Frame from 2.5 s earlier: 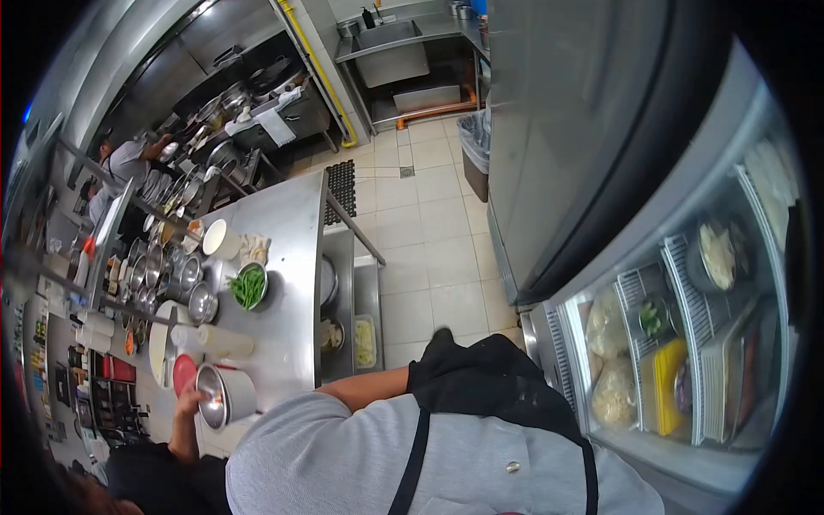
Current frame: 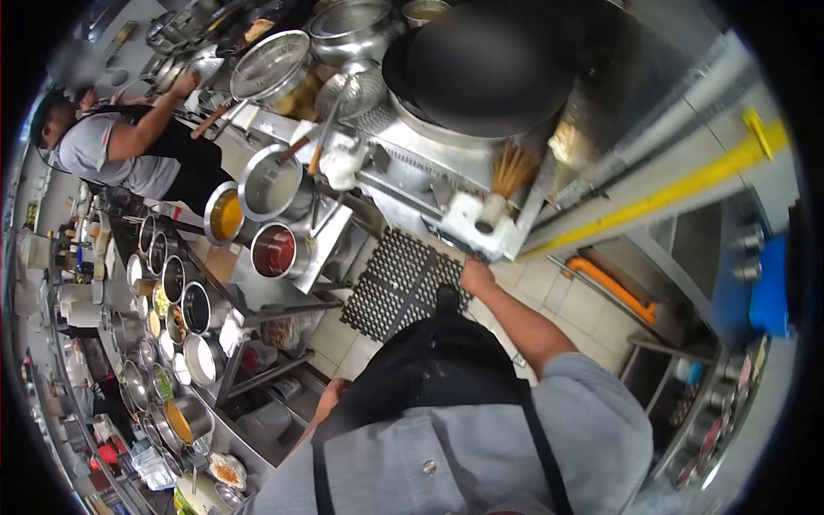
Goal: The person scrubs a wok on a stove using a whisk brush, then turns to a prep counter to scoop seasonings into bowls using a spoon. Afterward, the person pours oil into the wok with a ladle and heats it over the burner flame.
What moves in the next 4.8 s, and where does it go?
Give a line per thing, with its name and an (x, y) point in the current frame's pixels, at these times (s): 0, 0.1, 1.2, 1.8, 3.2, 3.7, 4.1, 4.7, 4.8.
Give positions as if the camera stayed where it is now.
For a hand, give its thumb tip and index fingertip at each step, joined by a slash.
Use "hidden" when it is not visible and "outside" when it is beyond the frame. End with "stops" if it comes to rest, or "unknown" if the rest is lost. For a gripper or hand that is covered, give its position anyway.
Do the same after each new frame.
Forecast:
black wok: (479, 71) (479, 71) (479, 71) (479, 71) (455, 68) (451, 67) (451, 67) (460, 66) (449, 62)
long steel ladle: (332, 118) (332, 118) (339, 107) (365, 19) outside (362, 82) (335, 110) stops
white cloth: (340, 167) (340, 167) (289, 185) (281, 164) (435, 125) (354, 170) (278, 159) (436, 127) (426, 125)
bamboo whisk brush: (507, 184) (507, 184) (507, 184) (507, 184) (507, 184) (507, 184) (507, 184) (527, 153) (547, 122)
left hand: (353, 391)/(351, 381) (346, 382)/(346, 373) (266, 162)/(284, 162) (265, 151)/(286, 145) (432, 107)/(442, 115) (356, 146)/(359, 158) (269, 140)/(294, 137) (439, 113)/(446, 115) (428, 108)/(436, 111)
right hand: (468, 273)/(468, 257) (448, 257)/(450, 234) (310, 149)/(311, 158) (352, 45)/(363, 43) (442, 30)/(450, 21) (364, 111)/(368, 90) (328, 160)/(335, 138) (489, 191)/(507, 188) (507, 173)/(534, 162)

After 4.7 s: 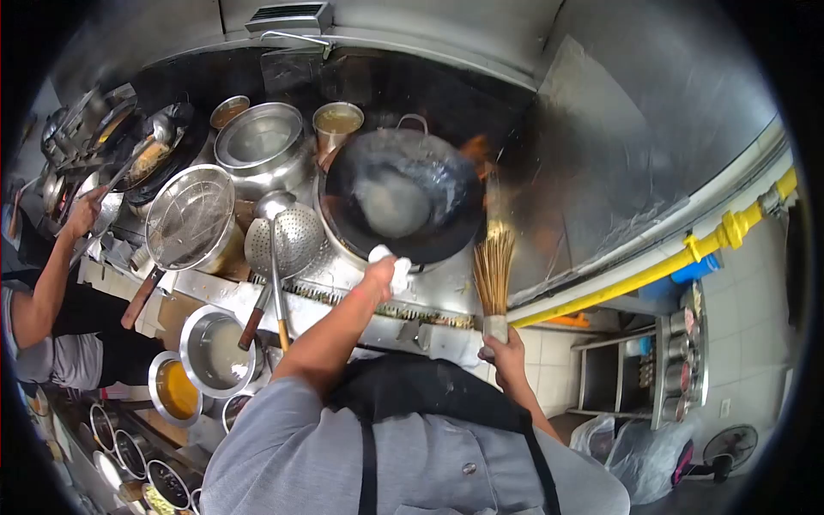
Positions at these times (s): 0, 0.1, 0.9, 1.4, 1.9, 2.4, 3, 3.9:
bamboo whisk brush: (494, 283) (511, 255) (419, 183) (381, 175) (363, 161) (381, 164) (411, 214) (447, 206)
right hand: (485, 336)/(492, 324) (503, 322)/(515, 300) (435, 194)/(436, 186) (402, 206)/(400, 183) (379, 175)/(380, 177) (399, 179)/(400, 167) (441, 213)/(434, 205) (481, 212)/(472, 207)

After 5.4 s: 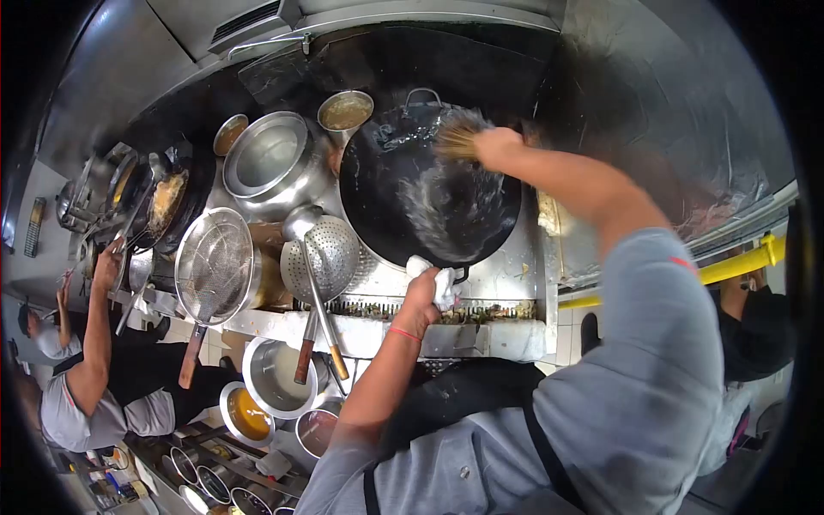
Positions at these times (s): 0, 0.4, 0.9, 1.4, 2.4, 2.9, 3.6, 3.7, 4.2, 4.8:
black wok: (430, 185) (429, 185) (421, 207) (414, 209) (422, 216) (433, 194) (436, 191) (435, 191) (434, 192) (434, 186)
white cloth: (435, 279) (434, 279) (400, 308) (373, 316) (385, 318) (421, 283) stops
bamboo whisk brush: (461, 143) (475, 170) (544, 222) (585, 199) (554, 167) (465, 96) (403, 243) (492, 164) (491, 123) (389, 224)
left hand: (437, 266)/(448, 268) (435, 263)/(446, 266) (405, 292)/(414, 296) (384, 312)/(386, 315) (398, 317)/(399, 315) (421, 269)/(431, 274) (424, 270)/(434, 274) stops
right hand: (489, 158)/(487, 153) (505, 189)/(499, 179) (558, 242)/(553, 204) (576, 227)/(574, 211) (543, 205)/(549, 179) (467, 128)/(480, 114) (453, 257)/(437, 231) (512, 184)/(514, 175) (496, 157)/(502, 150) (428, 241)/(424, 219)

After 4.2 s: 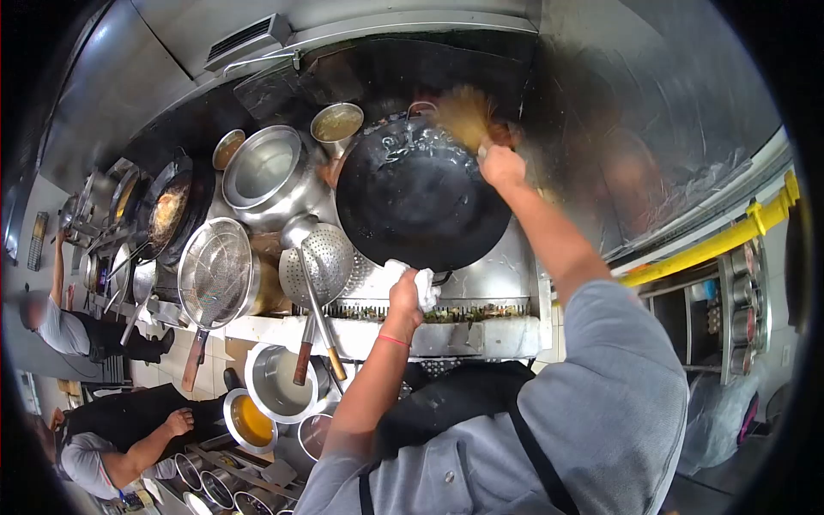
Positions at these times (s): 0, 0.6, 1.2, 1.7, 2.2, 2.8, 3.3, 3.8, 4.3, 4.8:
white cloth: (413, 283) (416, 279) (384, 308) (360, 333) (353, 336) stops
bamboo whisk brush: (469, 124) (378, 222) (490, 130) (500, 149) (478, 147) (497, 131) (508, 289) (520, 305) stops
left hand: (416, 265)/(425, 267) (415, 265)/(425, 268) (391, 299)/(391, 302) (375, 337)/(338, 324) (345, 382)/(332, 374) (355, 400)/(348, 384) outside unknown
right hand: (479, 157)/(485, 150) (416, 240)/(411, 220) (506, 168)/(513, 158) (524, 176)/(529, 156) (495, 174)/(503, 161) (509, 166)/(519, 152) (518, 331)/(535, 302) (590, 413)/(605, 388) (577, 445)/(590, 427) (556, 432)/(562, 412)

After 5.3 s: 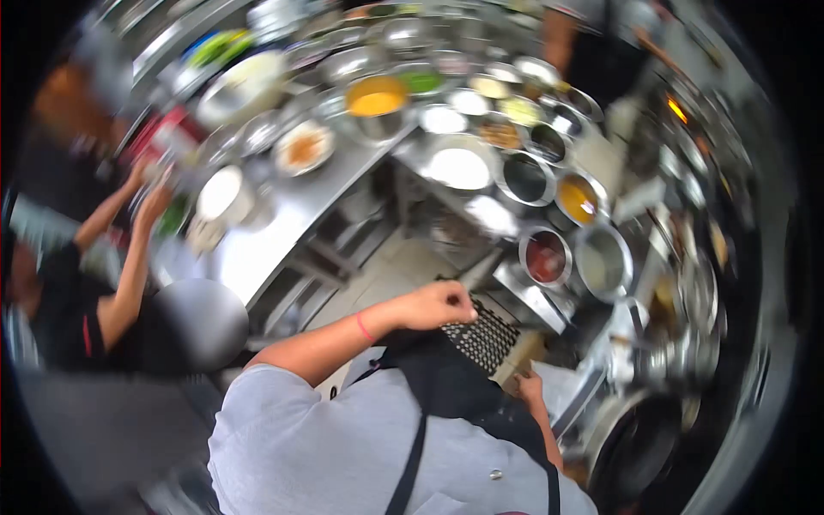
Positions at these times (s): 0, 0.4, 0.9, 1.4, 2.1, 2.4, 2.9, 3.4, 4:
steel bowl of green beans: (170, 216) (170, 216) (170, 216) (170, 216) (170, 216) (165, 222) (216, 264) stops
left hand: (472, 316)/(469, 311) (341, 319)/(334, 313) (279, 229)/(283, 230) (292, 165)/(300, 170) (171, 237)/(182, 241) (167, 239)/(172, 239) (208, 293)/(214, 297) (238, 209)/(252, 221) (307, 189)/(310, 201)
right hand: (515, 374)/(522, 368) (484, 363)/(491, 354) (438, 293)/(448, 283) (420, 245)/(421, 235) (332, 232)/(339, 226) (294, 241)/(299, 232) (317, 249)/(322, 240) (353, 235)/(360, 232) (444, 110)/(444, 108)

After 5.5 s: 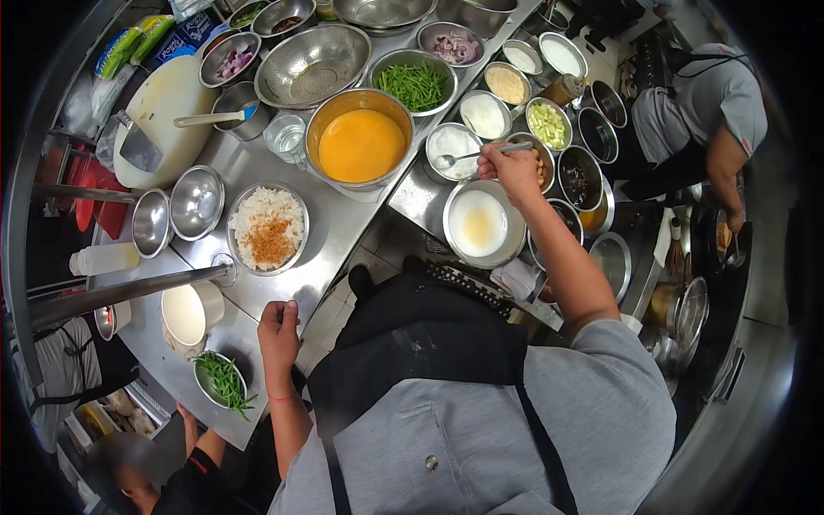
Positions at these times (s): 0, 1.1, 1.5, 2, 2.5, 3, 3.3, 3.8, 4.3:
metal spoon: (474, 154) (479, 152) (473, 155) (474, 156) (302, 195) (277, 195) (488, 100) (496, 110) (497, 113)
left hand: (292, 300)/(293, 311) (289, 302)/(291, 313) (284, 304)/(286, 313) (277, 310)/(278, 318) (276, 313)/(275, 318) (268, 320)/(269, 325) (271, 310)/(272, 317) (300, 300)/(300, 309) (305, 303)/(303, 313)
right hand: (486, 145)/(482, 150) (496, 145)/(493, 148) (493, 147)/(488, 152) (492, 148)/(490, 151) (317, 176)/(317, 180) (283, 183)/(286, 186) (508, 96)/(501, 99) (504, 106)/(499, 111) (513, 110)/(508, 111)

